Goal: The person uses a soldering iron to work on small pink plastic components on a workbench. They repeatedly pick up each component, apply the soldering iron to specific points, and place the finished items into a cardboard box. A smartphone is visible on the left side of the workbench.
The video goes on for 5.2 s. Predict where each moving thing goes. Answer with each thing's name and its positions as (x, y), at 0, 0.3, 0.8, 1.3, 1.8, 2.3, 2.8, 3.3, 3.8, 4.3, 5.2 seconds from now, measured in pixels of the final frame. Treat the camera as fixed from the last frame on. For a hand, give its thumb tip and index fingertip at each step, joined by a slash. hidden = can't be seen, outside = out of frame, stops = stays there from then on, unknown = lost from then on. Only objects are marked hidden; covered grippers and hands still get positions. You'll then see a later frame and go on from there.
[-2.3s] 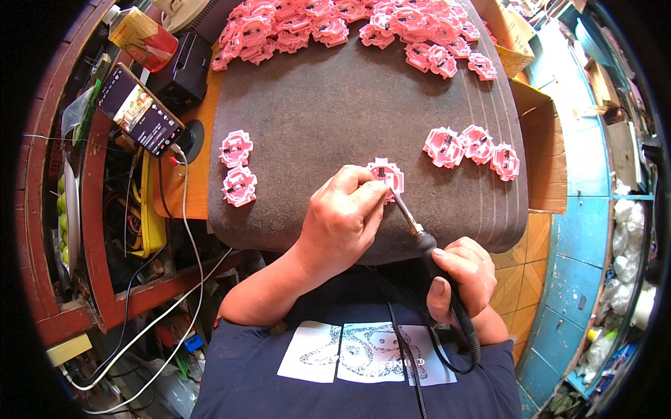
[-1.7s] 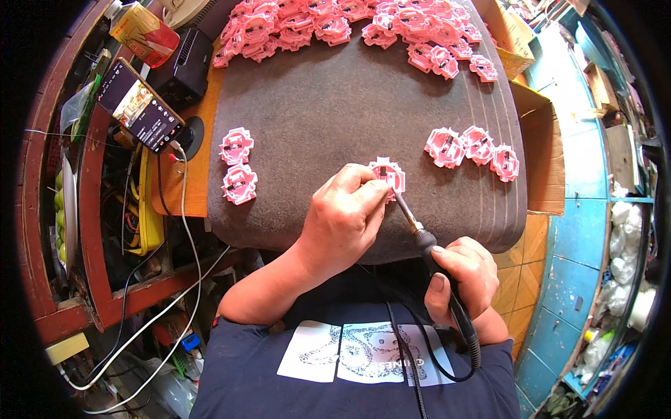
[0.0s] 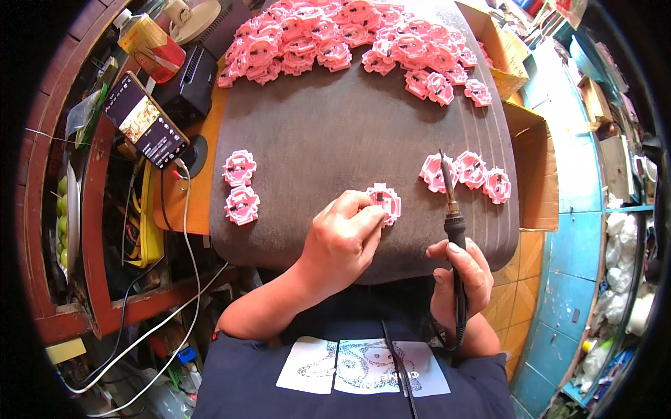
soldering iron: (455, 230) (459, 225) (456, 222) (457, 215) (440, 189) (400, 168) (403, 190) (393, 191) (391, 189) (392, 214) (413, 240)
pink plastic component: (383, 204) (382, 204) (383, 204) (383, 203) (383, 203) (377, 203) (412, 184) stops
pink plastic component: (242, 204) (242, 204) (242, 204) (242, 204) (242, 204) (242, 204) (329, 213) (345, 213) (349, 211) stops
right hand: (430, 268)/(445, 245) (426, 260)/(438, 245) (422, 253)/(433, 242) (420, 250)/(432, 236) (395, 239)/(413, 205) (383, 217)/(378, 186) (376, 233)/(377, 213) (375, 230)/(366, 218) (368, 231)/(370, 210) (368, 242)/(364, 236) (398, 305)/(420, 249)

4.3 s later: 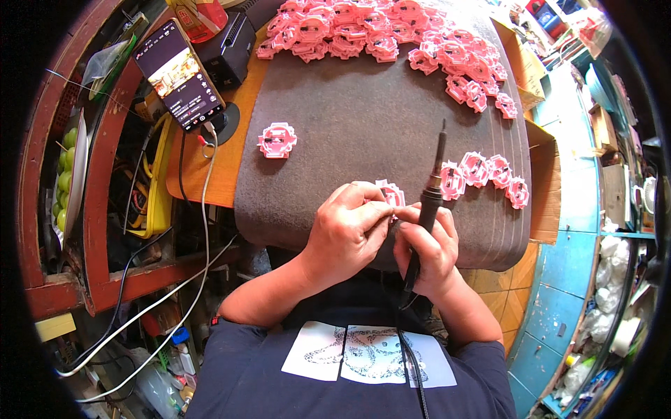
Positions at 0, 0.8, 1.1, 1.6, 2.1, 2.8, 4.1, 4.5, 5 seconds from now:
soldering iron: (430, 205) (453, 230) (436, 260) (431, 260) (430, 260) (456, 238) (435, 182) (423, 174) (414, 169)
right hand: (400, 231)/(406, 223) (435, 291)/(459, 239) (432, 289)/(445, 265) (427, 284)/(438, 266) (428, 281)/(436, 266) (445, 269)/(461, 246) (395, 229)/(405, 197) (391, 224)/(393, 192) (392, 219)/(386, 186)

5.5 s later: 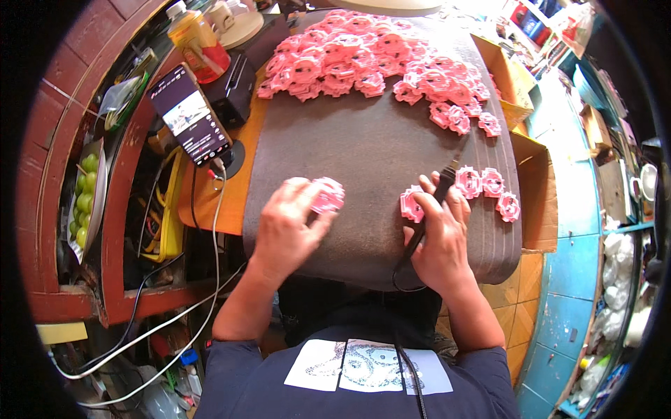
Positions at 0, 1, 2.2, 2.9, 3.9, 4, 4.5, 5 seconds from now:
soldering iron: (445, 183) (411, 209) (410, 222) (421, 247) (411, 272) stops
pink plastic component: (326, 196) (371, 224) (369, 218) stops
left hand: (330, 213)/(320, 185) (365, 243)/(374, 220) (367, 236)/(367, 228) stops
right hand: (411, 227)/(413, 196) (386, 242)/(384, 231) (376, 258)/(376, 240) (412, 303)/(427, 254) (411, 295)/(416, 278) (411, 295)/(416, 278) (414, 292)/(416, 276) (416, 292)/(421, 275)

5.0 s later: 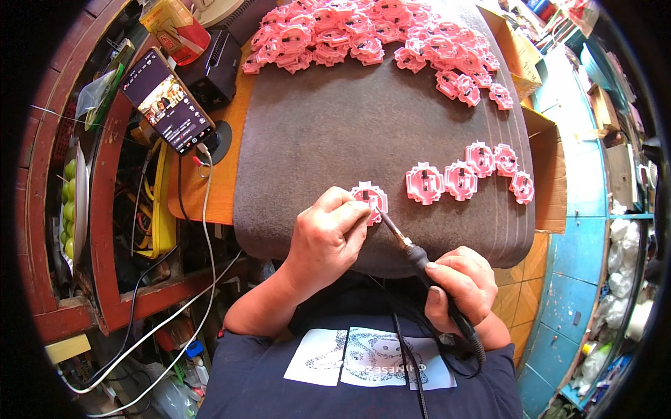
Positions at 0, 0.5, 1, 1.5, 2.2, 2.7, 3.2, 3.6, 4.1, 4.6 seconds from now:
soldering iron: (420, 260) (433, 241) (421, 259) (419, 259) (432, 246) (455, 223) (485, 206) (473, 203) (548, 193) (545, 158)
pink plastic component: (368, 202) (368, 202) (369, 202) (369, 202) (368, 202) (367, 204) (368, 203) (368, 203) (367, 197) (355, 198)
right hand: (423, 284)/(429, 266) (423, 280)/(441, 252) (419, 284)/(429, 262) (420, 283)/(428, 264) (423, 282)/(443, 253) (432, 265)/(456, 237) (455, 239)/(464, 222) (440, 226)/(447, 218) (507, 204)/(531, 189) (518, 174)/(533, 158)

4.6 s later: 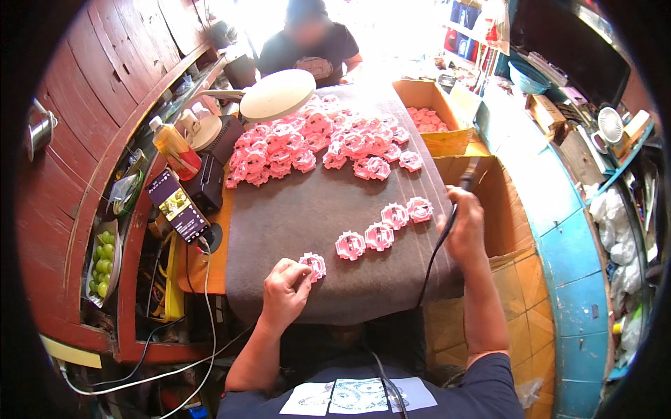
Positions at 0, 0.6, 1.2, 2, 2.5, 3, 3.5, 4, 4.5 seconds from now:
soldering iron: (462, 191) (430, 192) (349, 231) (488, 190) (463, 208) (454, 212) (456, 212) stops
pink plastic component: (379, 237) (379, 237) (427, 221) (472, 204) hidden hidden hidden hidden hidden
pink plastic component: (350, 245) (350, 245) (346, 246) (470, 216) hidden hidden hidden hidden hidden
pink plastic component: (311, 267) (311, 268) (310, 269) (433, 220) hidden hidden hidden hidden hidden
pink plastic component: (394, 217) (420, 214) hidden hidden hidden hidden hidden hidden hidden
pink plastic component: hidden hidden hidden hidden hidden (369, 170) (369, 170) (350, 211) (348, 252)
pink plastic component: hidden hidden hidden hidden hidden (383, 170) (383, 170) (366, 205) (368, 234)
left hand: (311, 277)/(309, 271) (309, 275)/(304, 268) (315, 278)/(303, 262) (434, 237)/(433, 214) (385, 186)/(371, 162) (389, 136)/(375, 113) (384, 155)/(376, 131) (364, 187)/(366, 160) (350, 234)/(349, 198)
right hand: (445, 215)/(451, 196) (430, 221)/(423, 206) (354, 263)/(343, 246) (474, 204)/(476, 192) (437, 238)/(449, 218) (424, 244)/(439, 221) (426, 244)/(440, 222) (427, 243)/(440, 222) (434, 241)/(445, 220)

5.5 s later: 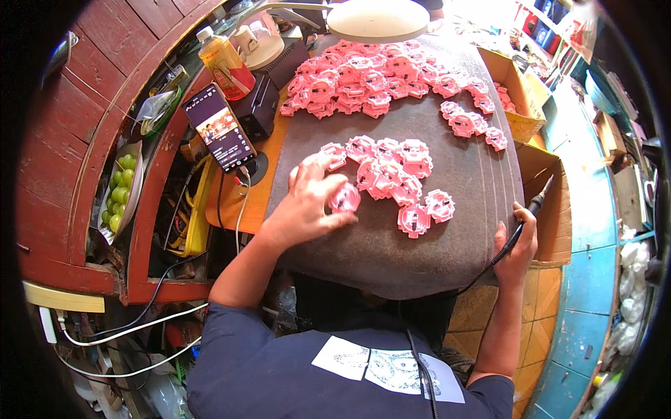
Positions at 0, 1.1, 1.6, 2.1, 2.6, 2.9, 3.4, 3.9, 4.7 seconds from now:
pink plastic component: (414, 220) (414, 220) (414, 220) (408, 222) (374, 225) (374, 225) (374, 225) (374, 225) hidden
pink plastic component: (439, 205) (439, 205) (439, 205) (439, 205) (439, 205) (439, 205) (439, 205) (460, 234) (450, 240)
pink plastic component: (344, 198) (348, 213) (348, 213) (348, 213) (348, 213) (348, 213) (348, 213) (348, 213) hidden
pink plastic component: (385, 174) (385, 174) (385, 174) (385, 174) (386, 174) (383, 172) (411, 235) (404, 229) (404, 229)
pink plastic component: (407, 190) (407, 190) (407, 190) (407, 190) (407, 190) (407, 190) (407, 190) (407, 190) (438, 208)
left hand: (350, 219)/(343, 179) (363, 186)/(362, 166) (323, 197)/(329, 188) (398, 243)/(405, 233) (373, 199)/(396, 169) (377, 189)/(397, 159) (412, 245)/(438, 217) (443, 262)/(463, 246) (412, 210)/(433, 202)

